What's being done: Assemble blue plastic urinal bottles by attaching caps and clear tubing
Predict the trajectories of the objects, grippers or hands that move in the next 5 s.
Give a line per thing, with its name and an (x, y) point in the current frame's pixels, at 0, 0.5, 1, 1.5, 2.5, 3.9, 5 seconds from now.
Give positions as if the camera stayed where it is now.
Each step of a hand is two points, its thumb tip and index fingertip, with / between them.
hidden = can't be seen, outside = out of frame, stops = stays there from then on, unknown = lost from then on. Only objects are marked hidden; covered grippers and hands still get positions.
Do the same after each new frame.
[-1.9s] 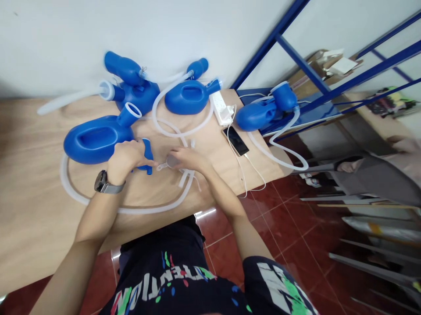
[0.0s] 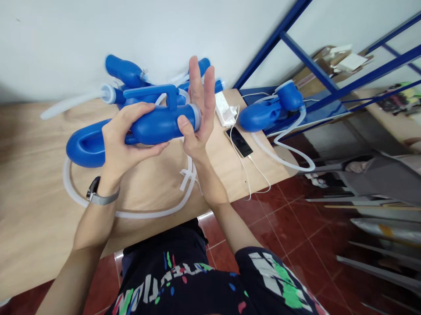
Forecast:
large blue urinal bottle: (92, 145) (92, 145) (92, 145) (92, 145) (92, 145) (92, 145) (100, 152)
blue receiver cup with handle: (158, 124) (158, 124) (152, 127) (158, 131) (164, 132) (159, 152) (150, 152)
round translucent lid with tab: (196, 116) (196, 120) (187, 129) (188, 131) (195, 130) (174, 152) (172, 152)
left hand: (168, 141)/(154, 108) (170, 142)/(154, 105) (162, 146)/(150, 108) (165, 148)/(158, 114) (171, 148)/(164, 119) (159, 154)/(159, 143) (129, 128)/(126, 123)
right hand: (150, 117)/(175, 60) (173, 126)/(179, 77) (176, 102)/(168, 102) (182, 93)/(180, 118) (170, 101)/(172, 105) (189, 185)/(179, 169) (151, 108)/(143, 95)

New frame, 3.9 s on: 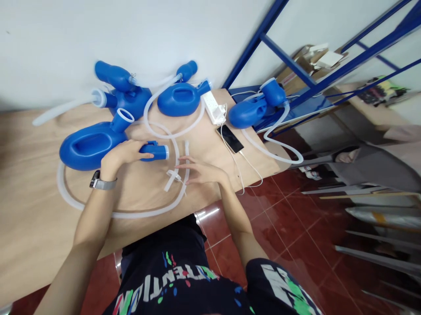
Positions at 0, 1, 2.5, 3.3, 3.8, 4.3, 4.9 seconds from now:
large blue urinal bottle: (93, 145) (98, 152) hidden (102, 152) stops
round translucent lid with tab: (167, 152) (154, 145) stops
clear tubing with connector cap: (125, 215) (116, 218) (125, 218) (118, 219) stops
left hand: (152, 154)/(153, 144) (122, 131)/(119, 127) unknown
right hand: (184, 183)/(173, 168) (143, 111)/(134, 99) (128, 134)/(125, 118) (140, 134)/(139, 136) (137, 138)/(139, 128) (137, 139)/(138, 129) (118, 136)/(139, 124)

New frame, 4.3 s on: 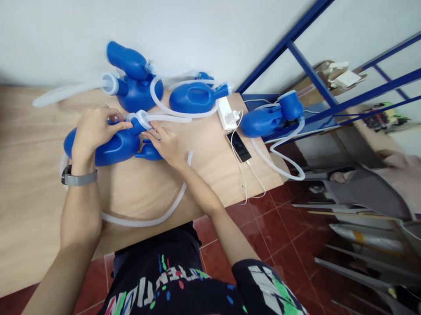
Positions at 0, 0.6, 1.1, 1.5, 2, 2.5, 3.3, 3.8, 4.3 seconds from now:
large blue urinal bottle: (109, 146) (111, 147) (111, 148) (113, 151) stops
left hand: (130, 119)/(123, 124) (127, 123)/(125, 125) (126, 121)/(128, 125) (126, 121)/(130, 123) (126, 123)/(129, 125) (127, 123)/(129, 126) (124, 125)/(128, 126) (124, 127)/(126, 129) unknown
right hand: (144, 134)/(146, 123) (124, 129)/(148, 118) (127, 126)/(148, 117) (129, 125)/(149, 116) (129, 126)/(147, 117) (131, 121)/(147, 119) (127, 123)/(148, 118) (126, 121)/(148, 117) (129, 123)/(149, 118)

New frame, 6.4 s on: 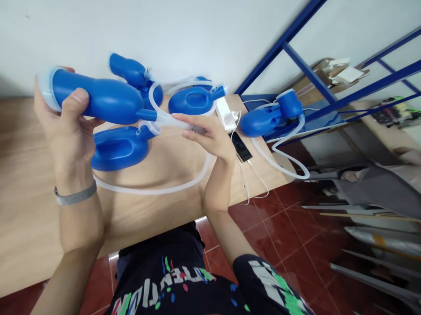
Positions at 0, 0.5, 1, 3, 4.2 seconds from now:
blue receiver cup with handle: (102, 99) (114, 110) (113, 112) (91, 96) (109, 102)
round translucent lid with tab: (47, 88) (66, 99) (64, 105) (33, 100) (61, 101)
left hand: (87, 102)/(69, 78) (94, 99)/(82, 101) (100, 109)/(86, 99) (67, 105)/(47, 86) (97, 111)/(68, 88)
right hand: (178, 133)/(169, 120) (176, 126)/(166, 118) (177, 128)/(161, 115) (174, 100)/(160, 112) (154, 105)/(152, 125)

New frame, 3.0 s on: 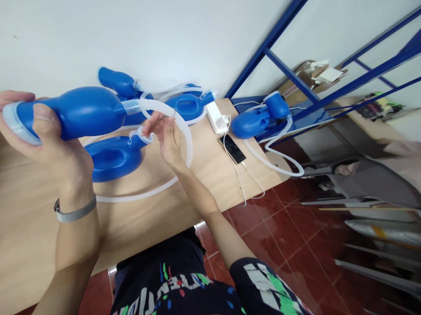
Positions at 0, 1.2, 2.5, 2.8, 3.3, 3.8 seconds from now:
blue receiver cup with handle: (78, 114) (95, 118) (98, 120) (95, 118) (99, 122) (104, 122)
round translucent lid with tab: (16, 123) (46, 122) (52, 123) (46, 122) (50, 122) (57, 128)
left hand: (50, 126)/(34, 106) (83, 129)/(55, 106) (93, 126)/(67, 105) (88, 122)/(66, 106) (91, 119)/(68, 105) (103, 133)/(67, 108)
right hand: (161, 112)/(149, 122) (142, 117)/(142, 135) (135, 127)/(148, 144) (137, 124)/(148, 140) (135, 130)/(144, 145) (144, 117)/(155, 144)

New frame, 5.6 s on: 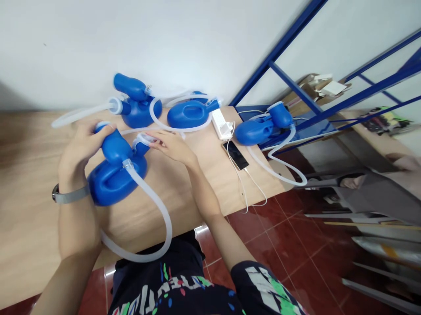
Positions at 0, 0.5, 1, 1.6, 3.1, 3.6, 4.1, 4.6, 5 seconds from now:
large blue urinal bottle: (116, 179) (117, 178) (115, 171) (127, 159) hidden (39, 134) stops
blue receiver cup with handle: (115, 146) (117, 147) (121, 144) (129, 134) hidden (16, 101) stops
round translucent lid with tab: (101, 127) (103, 127) (103, 129) (118, 115) hidden hidden hidden hidden hidden
clear tubing with connector cap: (135, 257) (134, 259) (134, 254) (135, 251) hidden (56, 236) stops
blue urinal bottle with cup and tube attached: (255, 131) (255, 131) (255, 131) (255, 131) (254, 130) (266, 128) (239, 186) (218, 192) (183, 179)
left hand: (117, 125)/(110, 133) (121, 125)/(113, 131) (114, 142)/(103, 119) (126, 156)/(117, 148) unknown
right hand: (146, 143)/(141, 134) (135, 164)/(132, 144) (139, 147)/(138, 140) (155, 140)/(147, 134) (267, 121)/(289, 117) (289, 116)/(309, 114) (315, 112)/(300, 132) (258, 113)/(253, 124) (179, 104)/(187, 94)

